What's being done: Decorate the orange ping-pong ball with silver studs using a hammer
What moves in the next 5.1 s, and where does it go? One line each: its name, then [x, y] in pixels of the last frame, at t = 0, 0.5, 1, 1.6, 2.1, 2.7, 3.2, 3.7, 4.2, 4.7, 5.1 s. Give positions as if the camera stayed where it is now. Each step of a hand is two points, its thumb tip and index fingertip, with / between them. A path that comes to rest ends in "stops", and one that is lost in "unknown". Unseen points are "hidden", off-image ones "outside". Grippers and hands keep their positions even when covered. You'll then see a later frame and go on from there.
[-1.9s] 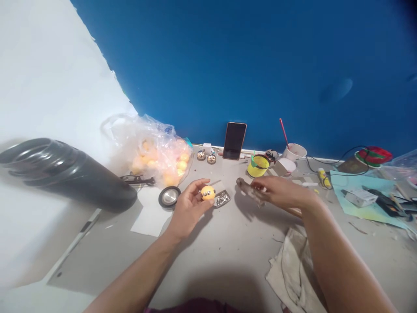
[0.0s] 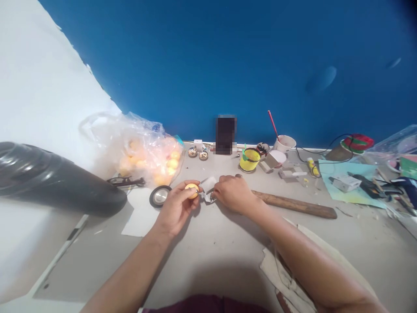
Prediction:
orange ping-pong ball with silver studs: [192, 190] [197, 193] [198, 193] [200, 192] [200, 193] [200, 194] [197, 193] [197, 193] [199, 193] [202, 191] [203, 193]
left hand: [198, 191]/[199, 185] [206, 195]/[205, 191] [209, 198]/[206, 187] [208, 196]/[203, 185] [206, 197]/[206, 187] [206, 196]/[203, 191] [200, 196]/[201, 194] [200, 195]/[200, 193] [201, 196]/[201, 192] [206, 194]/[203, 187] [201, 190]/[203, 186]
right hand: [214, 191]/[220, 193] [215, 190]/[218, 194] [211, 187]/[211, 189] [212, 190]/[212, 191] [207, 194]/[209, 194] [205, 195]/[207, 195] [204, 197]/[207, 196] [201, 197]/[205, 196] [203, 196]/[208, 192] [213, 182]/[219, 187] [248, 202]/[248, 190]

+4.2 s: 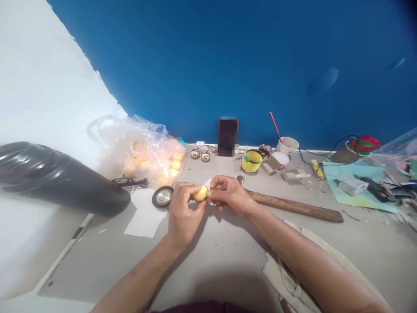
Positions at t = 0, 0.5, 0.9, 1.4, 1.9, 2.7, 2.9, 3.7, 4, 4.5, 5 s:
orange ping-pong ball with silver studs: [201, 193] [204, 191] [205, 193] [204, 191] [207, 195] [208, 189] [208, 188] [199, 184] [196, 188] [202, 196] hidden
claw hammer with wooden handle: [281, 203] [281, 203] [281, 205] [262, 185] [254, 185] [263, 171] [255, 170] [286, 181] [293, 184] [286, 209] [284, 207]
left hand: [203, 196]/[203, 192] [208, 194]/[205, 188] [202, 190]/[205, 186] [211, 196]/[205, 184] [214, 200]/[208, 186] [210, 193]/[209, 180] [209, 191]/[210, 179] [196, 179]/[205, 178] [195, 178]/[203, 179] [208, 181]/[206, 194] [214, 192]/[216, 202]
right hand: [204, 196]/[210, 192] [215, 182]/[221, 187] [251, 203]/[250, 192] [241, 178]/[234, 179] [231, 185]/[217, 186] [237, 177]/[222, 174] [237, 176]/[223, 170] unknown

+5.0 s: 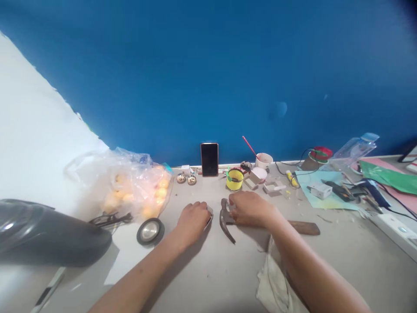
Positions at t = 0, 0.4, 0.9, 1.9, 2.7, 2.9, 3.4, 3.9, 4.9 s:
left hand: [203, 218]/[206, 227] [202, 216]/[204, 225] [201, 216]/[204, 220] [189, 221]/[195, 213] [197, 232]/[193, 218] stops
right hand: [235, 213]/[233, 208] [235, 212]/[234, 209] [234, 213]/[233, 210] [200, 225]/[204, 221] [195, 225]/[199, 224] [196, 224]/[200, 225] [196, 226]/[201, 228] stops

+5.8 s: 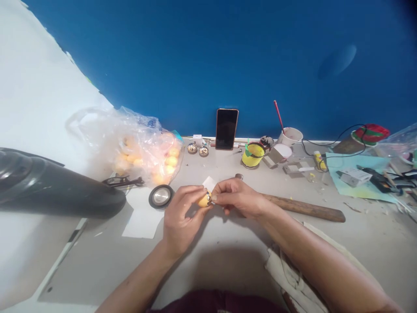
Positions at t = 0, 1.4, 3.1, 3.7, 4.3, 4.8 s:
orange ping-pong ball with silver studs: [204, 200] [201, 199] [200, 192] [190, 192] [193, 194] [195, 196]
claw hammer with wooden handle: [283, 203] [280, 203] [279, 190] [280, 198] [282, 201] [282, 201]
left hand: [208, 203]/[208, 193] [202, 199]/[206, 193] [205, 196]/[202, 181] [200, 195]/[199, 183] [203, 196]/[202, 187] [204, 197]/[204, 189]
right hand: [209, 202]/[215, 203] [250, 198]/[251, 188] [259, 186]/[254, 184] [248, 188]/[246, 185] [221, 188]/[221, 191] [221, 187]/[222, 186]

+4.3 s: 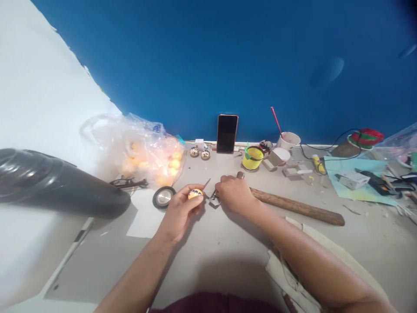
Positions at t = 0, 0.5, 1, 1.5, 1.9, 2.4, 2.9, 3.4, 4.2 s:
right hand: [222, 190]/[222, 193] [222, 189]/[223, 189] [221, 191]/[223, 193] [221, 189]/[223, 192] [218, 191]/[219, 191] [212, 190]/[213, 190] [207, 199]/[209, 197] stops

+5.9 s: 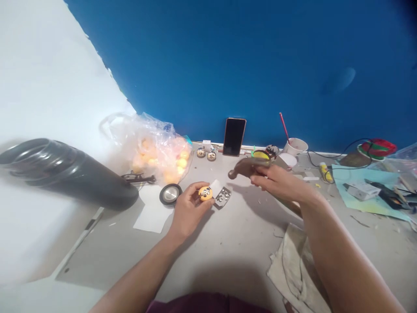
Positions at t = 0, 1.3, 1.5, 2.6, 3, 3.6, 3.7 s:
orange ping-pong ball with silver studs: [206, 193] [206, 198] [202, 191] [218, 207] [216, 206] [211, 200] [212, 199]
claw hammer with wooden handle: [264, 174] [247, 189] [267, 185] [288, 206] stops
left hand: [215, 199]/[208, 187] [216, 202]/[212, 190] [212, 194]/[205, 185] [225, 213]/[225, 204] [224, 212]/[225, 203] [218, 206]/[217, 194] [219, 204]/[216, 192]
right hand: [253, 179]/[254, 185] [234, 192]/[230, 192] [254, 187]/[253, 185] [229, 198]/[229, 198] [227, 199]/[227, 200] [224, 192]/[222, 194] [222, 189]/[222, 191]

